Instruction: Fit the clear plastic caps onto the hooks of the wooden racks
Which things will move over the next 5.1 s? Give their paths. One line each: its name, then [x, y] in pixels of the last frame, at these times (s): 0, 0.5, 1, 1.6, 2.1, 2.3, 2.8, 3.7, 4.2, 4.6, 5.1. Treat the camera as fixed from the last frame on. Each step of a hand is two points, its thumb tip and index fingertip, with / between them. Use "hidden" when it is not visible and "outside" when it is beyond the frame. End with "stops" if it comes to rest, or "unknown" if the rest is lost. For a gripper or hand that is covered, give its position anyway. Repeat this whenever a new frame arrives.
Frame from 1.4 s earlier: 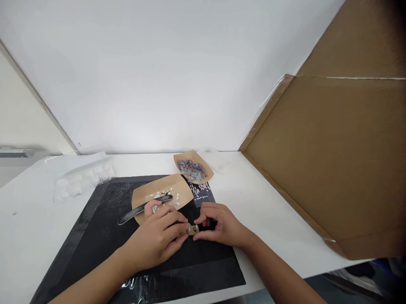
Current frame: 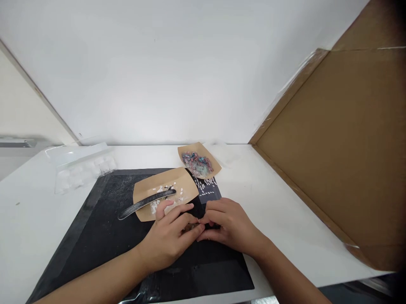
left hand: [195, 232]/[203, 227] [199, 229]/[201, 229] [199, 229]/[201, 230] [195, 234]/[203, 230] [177, 223]/[181, 211] [153, 199]/[159, 196] [146, 180]/[146, 184] [155, 191]/[153, 194] [156, 191]/[156, 194] [153, 190]/[154, 192] [156, 193]/[156, 195]
right hand: [196, 237]/[203, 225] [197, 238]/[206, 228] [198, 237]/[205, 229] [198, 242]/[202, 227] [201, 248]/[201, 221] [202, 228]/[203, 214] [227, 176]/[218, 176] [205, 171]/[200, 173] [208, 172]/[202, 173] [209, 173]/[206, 176] [206, 165]/[206, 167]

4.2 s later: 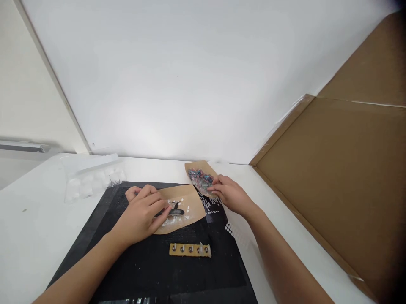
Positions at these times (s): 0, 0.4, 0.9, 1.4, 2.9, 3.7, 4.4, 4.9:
clear plastic nail-shaped cap: hidden hidden hidden [214, 179] [179, 204] [154, 189] [158, 191] [164, 195]
left hand: [168, 206]/[168, 209] [165, 205]/[165, 207] [168, 208]/[168, 210] [168, 209]/[170, 210] [172, 207]/[174, 208] [151, 196]/[150, 197] [154, 198]/[154, 199] [158, 200]/[159, 201]
right hand: [215, 190]/[208, 190] [215, 192]/[212, 194] [214, 183]/[213, 185] [215, 179]/[214, 180] [188, 208]/[184, 207] [147, 252]/[151, 246] [187, 205]/[185, 207] [217, 181]/[214, 181]

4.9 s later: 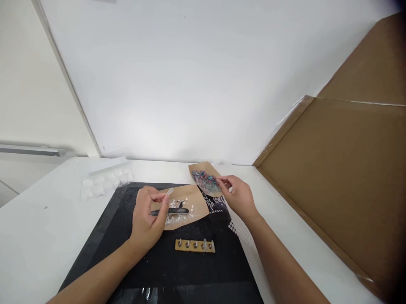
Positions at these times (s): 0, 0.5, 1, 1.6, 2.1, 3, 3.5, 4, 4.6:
black nail file: [165, 211] [165, 211] [165, 211] [165, 211] [165, 211] [165, 212] [167, 208] [169, 201] [175, 207]
clear plastic nail-shaped cap: [169, 193] [174, 196] [174, 196] [175, 196] [185, 207] [196, 199] [199, 193] [194, 200] [189, 199]
left hand: [164, 197]/[166, 198] [169, 200]/[170, 202] [169, 200]/[170, 202] [170, 199]/[171, 202] [179, 208]/[183, 208] [175, 213]/[173, 212] [173, 210]/[172, 207] [177, 201]/[180, 195] [182, 206]/[178, 226]
right hand: [219, 181]/[216, 181] [220, 180]/[217, 181] [208, 189]/[206, 189] [197, 197]/[195, 198] [188, 210]/[184, 203] [196, 199]/[195, 201] [200, 193]/[199, 194] [196, 202]/[195, 203] [192, 199]/[193, 202]

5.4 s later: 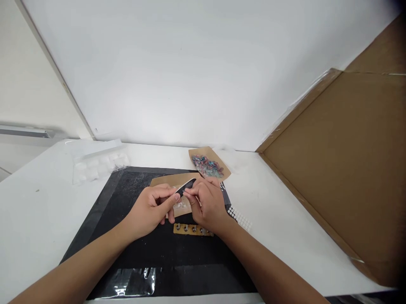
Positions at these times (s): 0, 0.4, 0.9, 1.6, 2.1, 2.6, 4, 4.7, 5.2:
black nail file: [173, 197] [173, 194] [172, 196] [171, 196] [171, 196] [172, 195] [168, 187] [171, 194] [175, 198]
clear plastic nail-shaped cap: [185, 193] [189, 183] [187, 185] [184, 188] [183, 188] [185, 187] [191, 182] [193, 185] [193, 188]
left hand: [182, 195]/[187, 198] [181, 195]/[186, 196] [182, 194]/[185, 201] [182, 194]/[186, 198] [181, 194]/[186, 199] [180, 194]/[186, 194] [173, 188]/[176, 178] [179, 194]/[186, 185] [181, 197]/[189, 190]
right hand: [190, 188]/[191, 193] [190, 185]/[192, 191] [189, 184]/[193, 190] [187, 184]/[190, 191] [187, 184]/[190, 191] [188, 187]/[191, 192] [193, 183]/[195, 180] [195, 185]/[196, 178] [195, 186]/[197, 185]

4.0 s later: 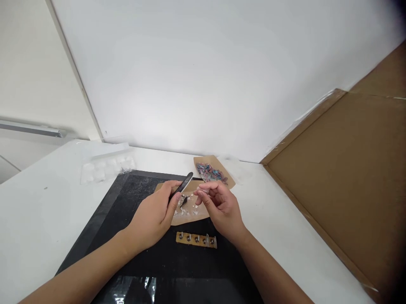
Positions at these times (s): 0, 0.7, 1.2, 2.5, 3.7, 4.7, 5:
black nail file: [174, 194] [177, 201] [181, 205] [176, 201] stops
clear plastic nail-shaped cap: [197, 191] [199, 193] [199, 196] [188, 194] stops
left hand: [179, 195]/[182, 185] [185, 202]/[191, 193] [187, 205]/[194, 199] [183, 200]/[186, 205] [181, 199]/[188, 197] stops
right hand: [200, 192]/[201, 189] [201, 193]/[202, 186] [201, 195]/[203, 194] [193, 193]/[193, 202] stops

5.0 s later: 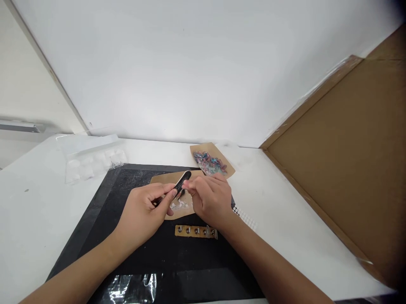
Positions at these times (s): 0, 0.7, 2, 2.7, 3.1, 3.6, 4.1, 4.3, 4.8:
black nail file: [171, 193] [160, 184] [161, 193] [161, 185] stops
clear plastic nail-shaped cap: [184, 186] [200, 180] [205, 180] [191, 214] [192, 216] [190, 224] [186, 226] [182, 226] [181, 228]
left hand: [177, 192]/[183, 192] [164, 182]/[168, 176] [178, 238]/[184, 215] [183, 210]/[188, 204] [189, 216]/[188, 203] [189, 225]/[182, 197] [185, 216]/[184, 205] [175, 189]/[171, 204] [169, 192]/[161, 203]
right hand: [189, 183]/[193, 194] [201, 182]/[202, 176] [201, 184]/[202, 176] [180, 234]/[189, 211] [179, 233]/[187, 210] [183, 244]/[186, 218] [181, 242]/[186, 223] [177, 243]/[184, 222] [175, 245]/[183, 223]

